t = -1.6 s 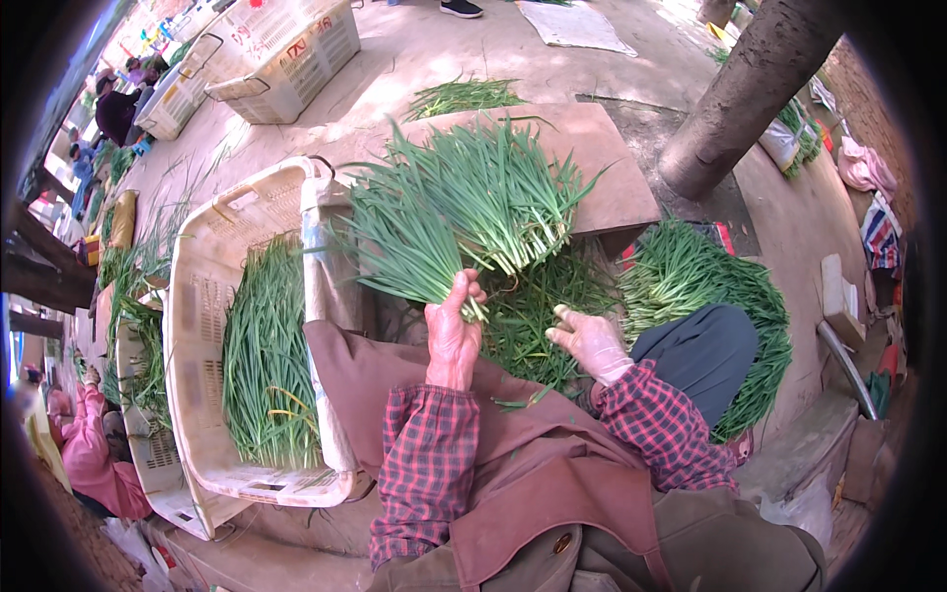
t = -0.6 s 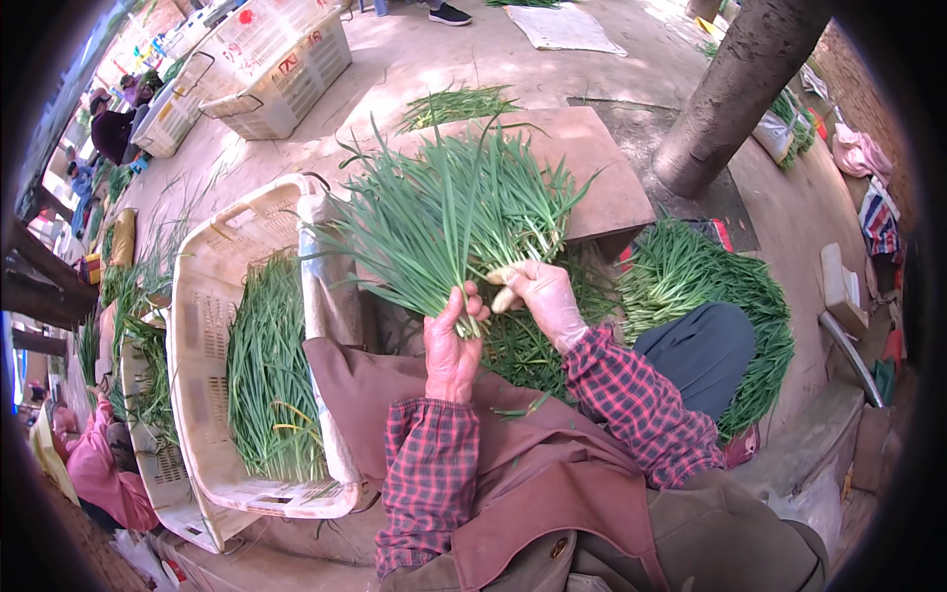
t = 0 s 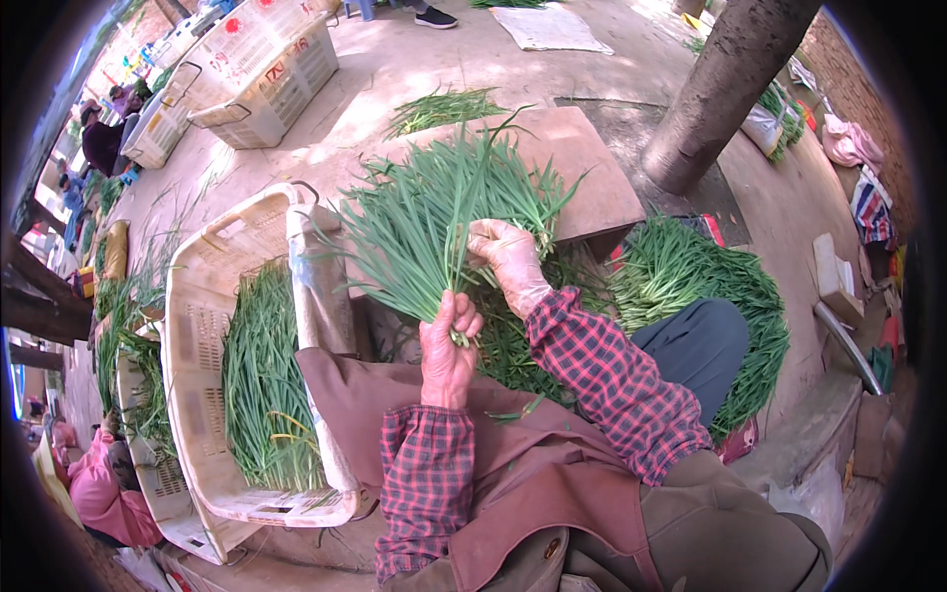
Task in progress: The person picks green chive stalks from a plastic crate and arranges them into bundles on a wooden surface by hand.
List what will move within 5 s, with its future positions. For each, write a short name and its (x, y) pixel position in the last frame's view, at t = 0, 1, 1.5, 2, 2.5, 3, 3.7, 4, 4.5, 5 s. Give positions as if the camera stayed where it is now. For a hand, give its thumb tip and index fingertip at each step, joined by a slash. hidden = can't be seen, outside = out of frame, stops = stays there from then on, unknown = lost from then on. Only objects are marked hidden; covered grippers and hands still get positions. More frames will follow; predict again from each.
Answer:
fanned bunch of green chives: (417, 255) (365, 271) (336, 281) (354, 275) (377, 269) (371, 267) (363, 274) (367, 277) (370, 274) (383, 271)
loose batch of green chives: (497, 189) (497, 189) (437, 207) (470, 206) (479, 210) (478, 198) (454, 201) (461, 203) (462, 207) (476, 210)
left hand: (449, 295)/(452, 299) (427, 291)/(426, 290) (404, 290)/(412, 295) (417, 288)/(418, 289) (438, 288)/(444, 283) (421, 291)/(424, 282) (425, 291)/(425, 284) (427, 290)/(425, 284) (429, 290)/(427, 284) (443, 287)/(450, 284)
right hand: (466, 237)/(463, 231) (477, 287)/(480, 274) (490, 219)/(487, 232) (495, 271)/(499, 281) (467, 319)/(473, 306) (496, 275)/(510, 267) (511, 213)/(515, 215) (519, 241)/(527, 242) (510, 236)/(519, 237) (476, 312)/(469, 300)

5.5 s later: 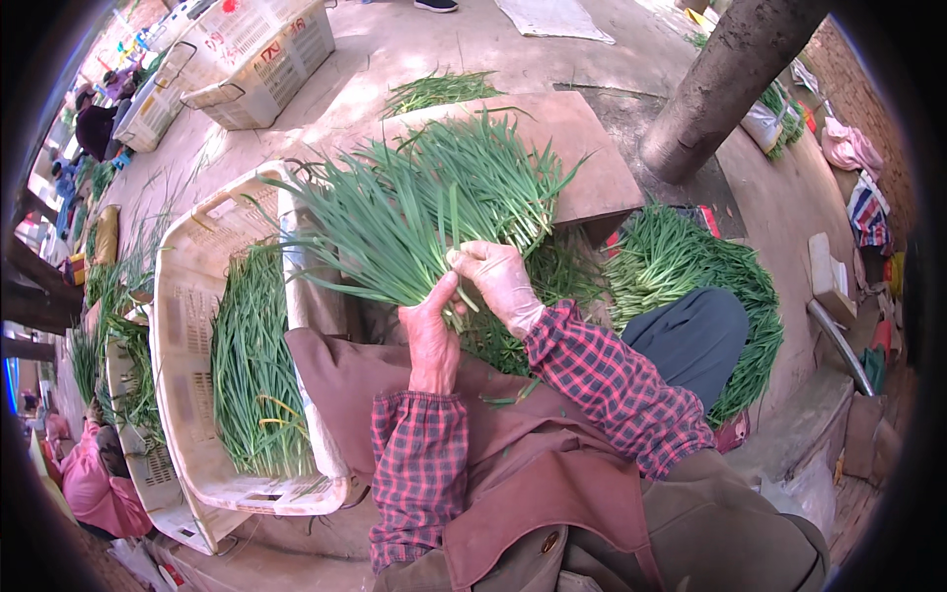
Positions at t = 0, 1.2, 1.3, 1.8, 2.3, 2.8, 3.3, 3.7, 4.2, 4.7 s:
fanned bunch of green chives: (385, 243) (370, 253) (371, 252) (383, 247) (371, 255) (363, 260) (374, 252) (377, 253) (383, 250) (371, 253)
left hand: (451, 275)/(447, 268) (437, 270)/(427, 260) (443, 270)/(432, 263) (453, 275)/(446, 265) (432, 272)/(432, 266) (427, 270)/(429, 265) (442, 272)/(437, 265) (449, 273)/(445, 265) (457, 274)/(444, 264) (444, 272)/(436, 264)
right hand: (456, 256)/(453, 259) (508, 257)/(514, 259) (501, 268)/(504, 265) (468, 275)/(467, 278) (491, 328)/(492, 289) (521, 333)/(527, 331) (511, 252)/(514, 256) (487, 279)/(493, 262) (463, 304)/(472, 275) (523, 314)/(531, 324)

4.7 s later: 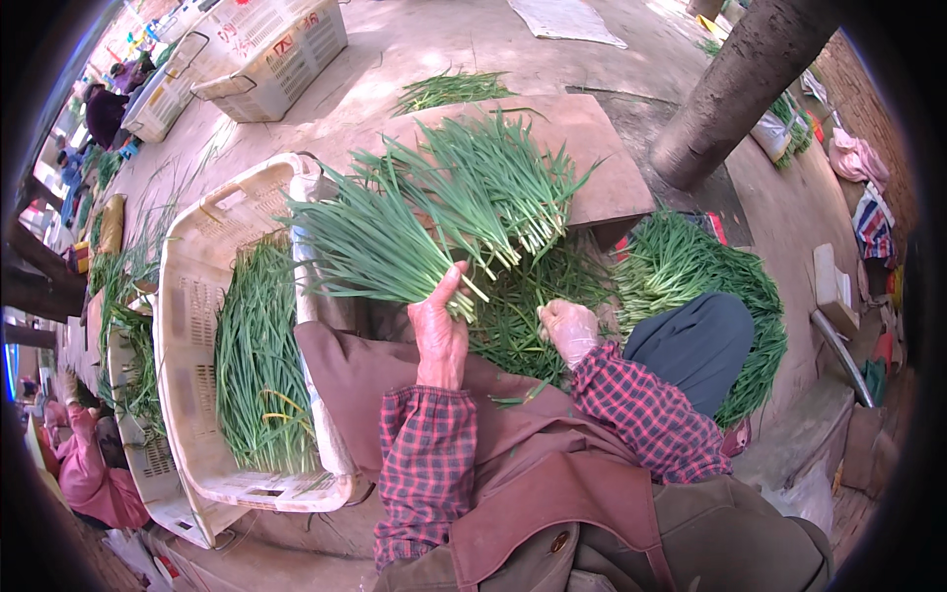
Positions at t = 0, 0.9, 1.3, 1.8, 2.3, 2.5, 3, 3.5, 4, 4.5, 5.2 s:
fanned bunch of green chives: (382, 249) (395, 242) (401, 241) (398, 249) (385, 256) stops
left hand: (455, 270)/(447, 261) (475, 280)/(454, 262) (478, 281)/(454, 263) (460, 271)/(455, 264) (441, 272)/(442, 267) (438, 273)/(441, 266) (442, 272)/(444, 265) (445, 273)/(446, 268) (453, 274)/(453, 269) stops
right hand: (531, 315)/(540, 325) (442, 227)/(445, 197) (453, 213)/(455, 203) (528, 236)/(523, 221) (547, 303)/(559, 297) (498, 294)/(509, 286) (518, 298)/(513, 289) (452, 238)/(460, 223) (452, 223)/(456, 242) (505, 229)/(510, 232) (508, 276)/(503, 276)

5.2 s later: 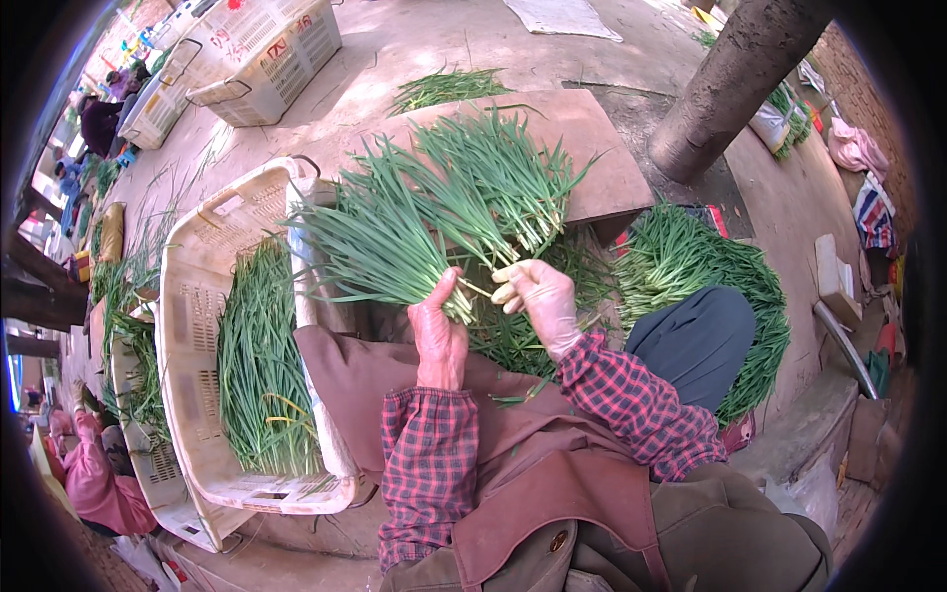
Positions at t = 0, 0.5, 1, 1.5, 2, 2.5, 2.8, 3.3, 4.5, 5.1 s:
left hand: (451, 275)/(447, 268) (442, 273)/(441, 268) (446, 272)/(443, 266) (439, 274)/(441, 270) (439, 274)/(442, 268) (430, 274)/(434, 272) (427, 275)/(433, 274) (428, 277)/(434, 276) (437, 276)/(439, 272) (436, 275)/(438, 272)
right hand: (507, 276)/(501, 275) (496, 307)/(488, 308) (475, 246)/(473, 250) (486, 234)/(472, 237) (473, 310)/(457, 272) (513, 299)/(504, 304) (479, 271)/(475, 245) (512, 229)/(499, 229) (464, 304)/(464, 302) (499, 274)/(489, 284)

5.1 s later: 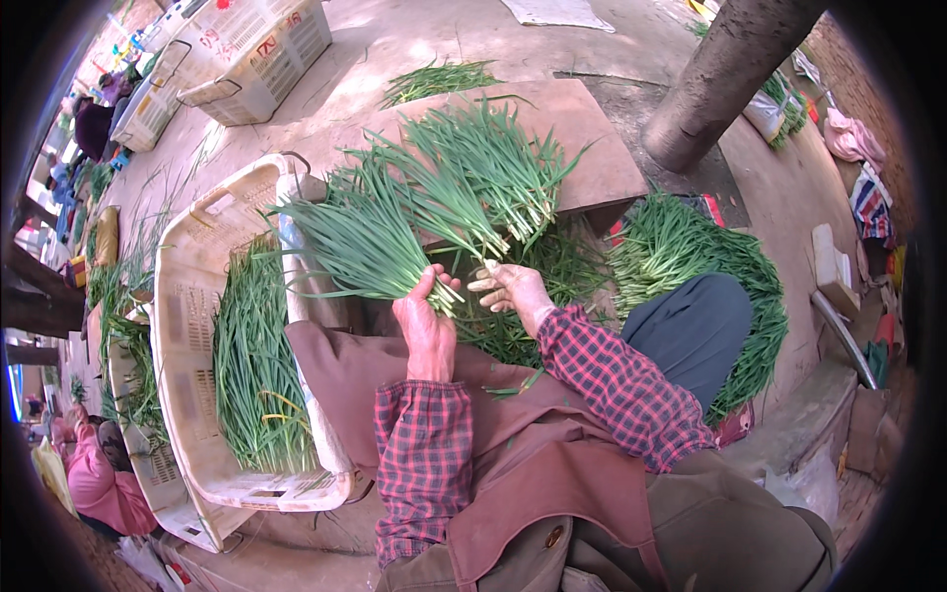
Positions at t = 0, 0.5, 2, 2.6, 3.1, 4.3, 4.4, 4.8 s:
left hand: (428, 267)/(430, 264) (436, 263)/(431, 266) (445, 269)/(437, 267) (428, 260)/(430, 254) (429, 264)/(426, 258) (452, 266)/(448, 256) stops
right hand: (492, 265)/(482, 276) (493, 265)/(476, 277) (486, 301)/(488, 308) (494, 253)/(509, 254) (514, 199)/(521, 210) (486, 254)/(484, 245) (472, 246)/(471, 239) (486, 252)/(477, 251)

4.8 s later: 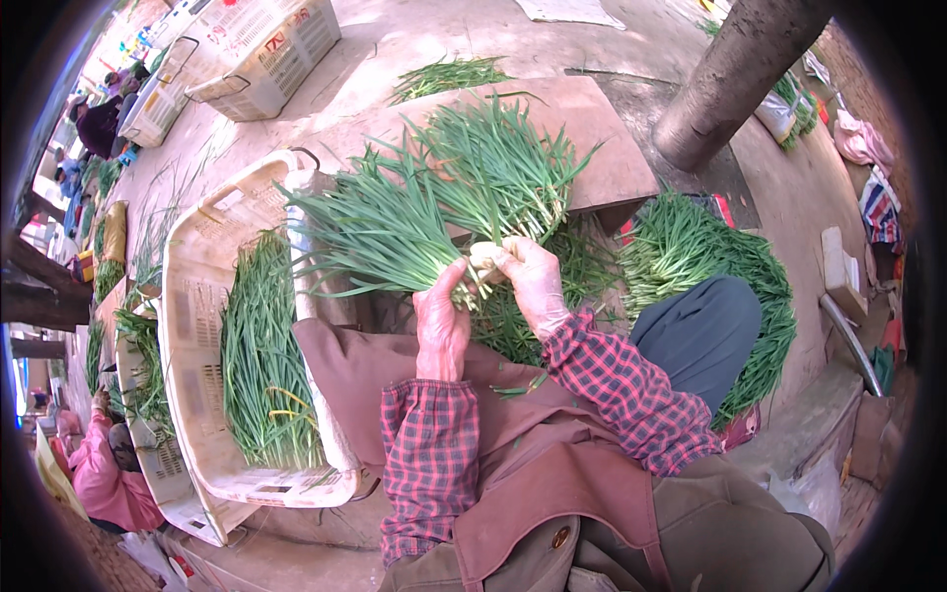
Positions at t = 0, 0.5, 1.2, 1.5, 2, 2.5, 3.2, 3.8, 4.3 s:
fanned bunch of green chives: (394, 237) (391, 238) (403, 234) (405, 237) (393, 234) (403, 235) (391, 229) (364, 241) (347, 238)
left hand: (459, 263)/(453, 255) (461, 264)/(450, 257) (476, 267)/(462, 252) (476, 269)/(460, 255) (484, 273)/(459, 250) (478, 269)/(460, 251) (460, 262)/(453, 250) (437, 264)/(419, 250) (429, 260)/(409, 247)
right hand: (495, 251)/(487, 250) (493, 297)/(497, 265) (523, 306)/(522, 313) (517, 277)/(517, 278) (417, 212)/(420, 190) (510, 187)/(501, 190) (563, 255)/(559, 250) (514, 253)/(522, 236) (491, 210)/(491, 215)

